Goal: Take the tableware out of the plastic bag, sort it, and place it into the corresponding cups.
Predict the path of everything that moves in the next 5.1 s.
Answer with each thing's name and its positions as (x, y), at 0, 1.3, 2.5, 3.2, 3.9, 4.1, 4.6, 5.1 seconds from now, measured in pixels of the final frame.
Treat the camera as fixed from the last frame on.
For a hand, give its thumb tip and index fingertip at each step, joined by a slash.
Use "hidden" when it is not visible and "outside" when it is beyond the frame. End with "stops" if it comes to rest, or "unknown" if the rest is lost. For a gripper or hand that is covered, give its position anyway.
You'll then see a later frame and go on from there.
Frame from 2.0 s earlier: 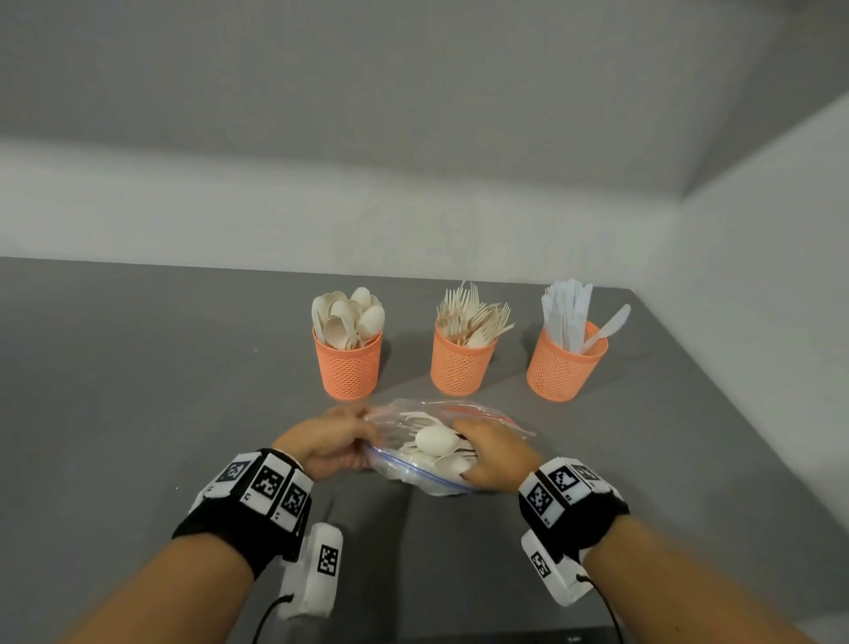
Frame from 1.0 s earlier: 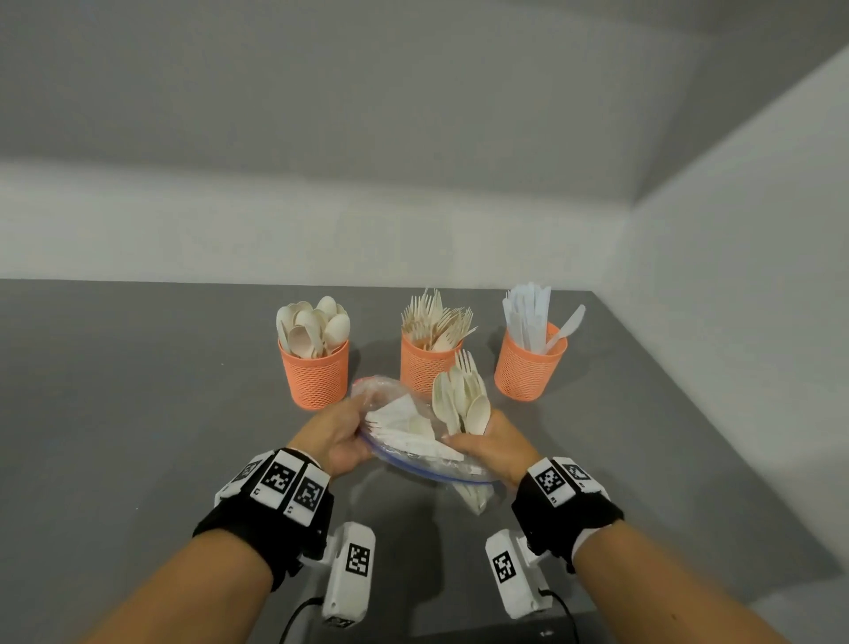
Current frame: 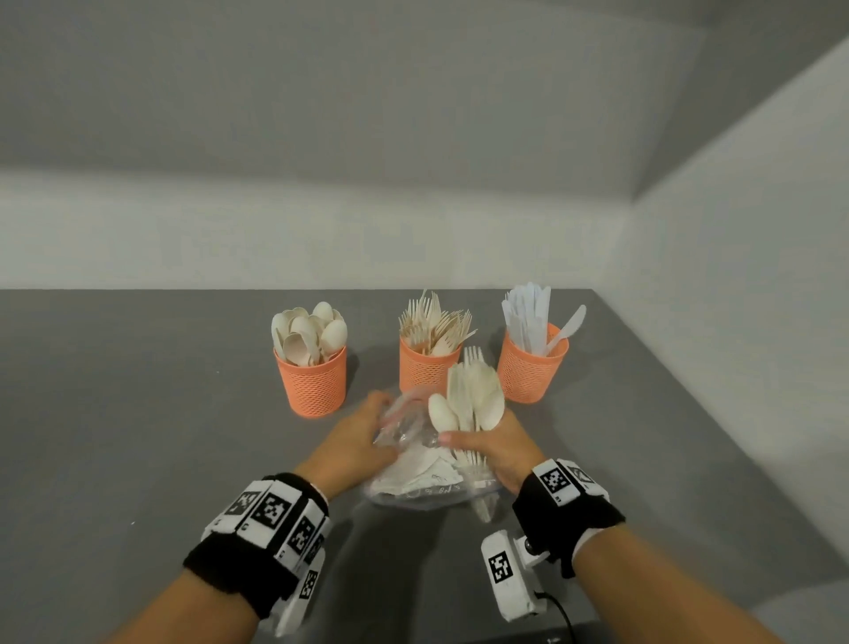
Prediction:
bunch of cream cutlery, mostly spoons: (471, 417) (494, 375) (428, 358) (425, 360) (416, 349) (418, 344) (408, 350) (412, 350)
white plastic knife: hidden hidden (437, 344) (544, 335) hidden hidden hidden hidden
left hand: (404, 446)/(404, 410) (449, 435)/(420, 360) (470, 394)/(473, 344) (451, 370)/(458, 363) (447, 355)/(452, 360) (448, 347)/(459, 337) (427, 361)/(455, 342) (429, 349)/(439, 321)
right hand: (438, 443)/(444, 404) (456, 382)/(466, 358) (432, 335)/(437, 322) (550, 290)/(544, 301) (504, 302)/(495, 291) (411, 341)/(422, 341) (414, 335)/(423, 350) (425, 333)/(414, 344)

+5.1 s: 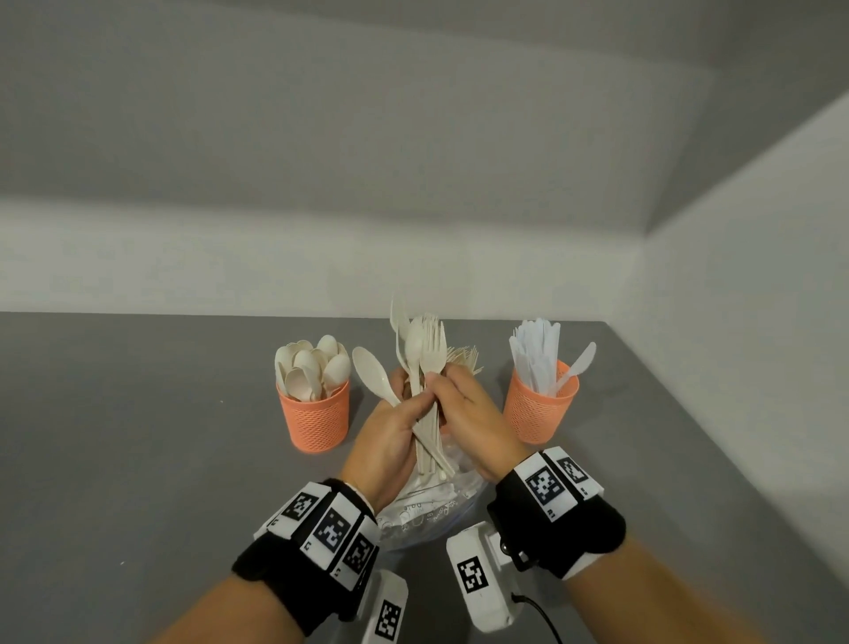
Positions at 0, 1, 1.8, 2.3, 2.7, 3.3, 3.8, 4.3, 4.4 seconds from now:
bunch of cream cutlery, mostly spoons: (415, 390) (408, 390) (427, 388) (420, 393) (416, 394) (389, 390) (355, 372) (345, 371) (347, 370)
bunch of cream plastic forks: hidden (447, 398) (474, 312) (556, 308) (469, 351) (536, 333) (475, 291) (446, 339) (446, 350)
left hand: (432, 391)/(443, 361) (441, 375)/(453, 381) (442, 406)/(430, 372) (426, 415)/(423, 383) (422, 401)/(414, 384) (408, 391)/(409, 389) (373, 354)/(388, 381) (360, 352)/(377, 373) (362, 353)/(381, 376)
right hand: (429, 373)/(417, 383) (438, 375)/(425, 390) (443, 321)/(447, 321) (547, 280)/(528, 272) (433, 350)/(440, 367) (520, 298)/(524, 304) (440, 288)/(457, 278) (424, 319)/(435, 308) (422, 331)/(433, 326)

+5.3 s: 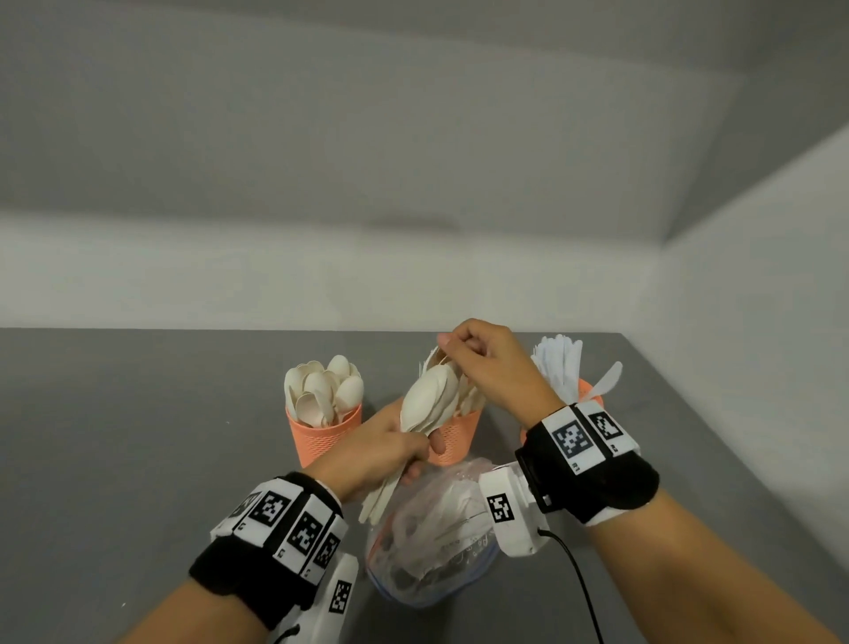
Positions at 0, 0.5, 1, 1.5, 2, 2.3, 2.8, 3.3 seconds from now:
bunch of cream cutlery, mostly spoons: (415, 424) (420, 426) (376, 423) (364, 410) (399, 377) (443, 330) (352, 356) (326, 387)
single cream plastic fork: (431, 364) (445, 371) (506, 315) hidden hidden hidden hidden hidden
left hand: (428, 449)/(442, 433) (444, 444)/(448, 419) (400, 426)/(416, 425) (374, 382)/(406, 413) (400, 415)/(405, 397) (321, 408)/(274, 344) (352, 421)/(298, 358) (353, 426)/(309, 348)
right hand: (434, 339)/(442, 351) (455, 343)/(452, 318) (562, 270)/(543, 252) (427, 347)/(426, 339) (357, 390)/(357, 394) (395, 314)/(414, 315) (304, 348)/(334, 329) (332, 364)/(319, 362)

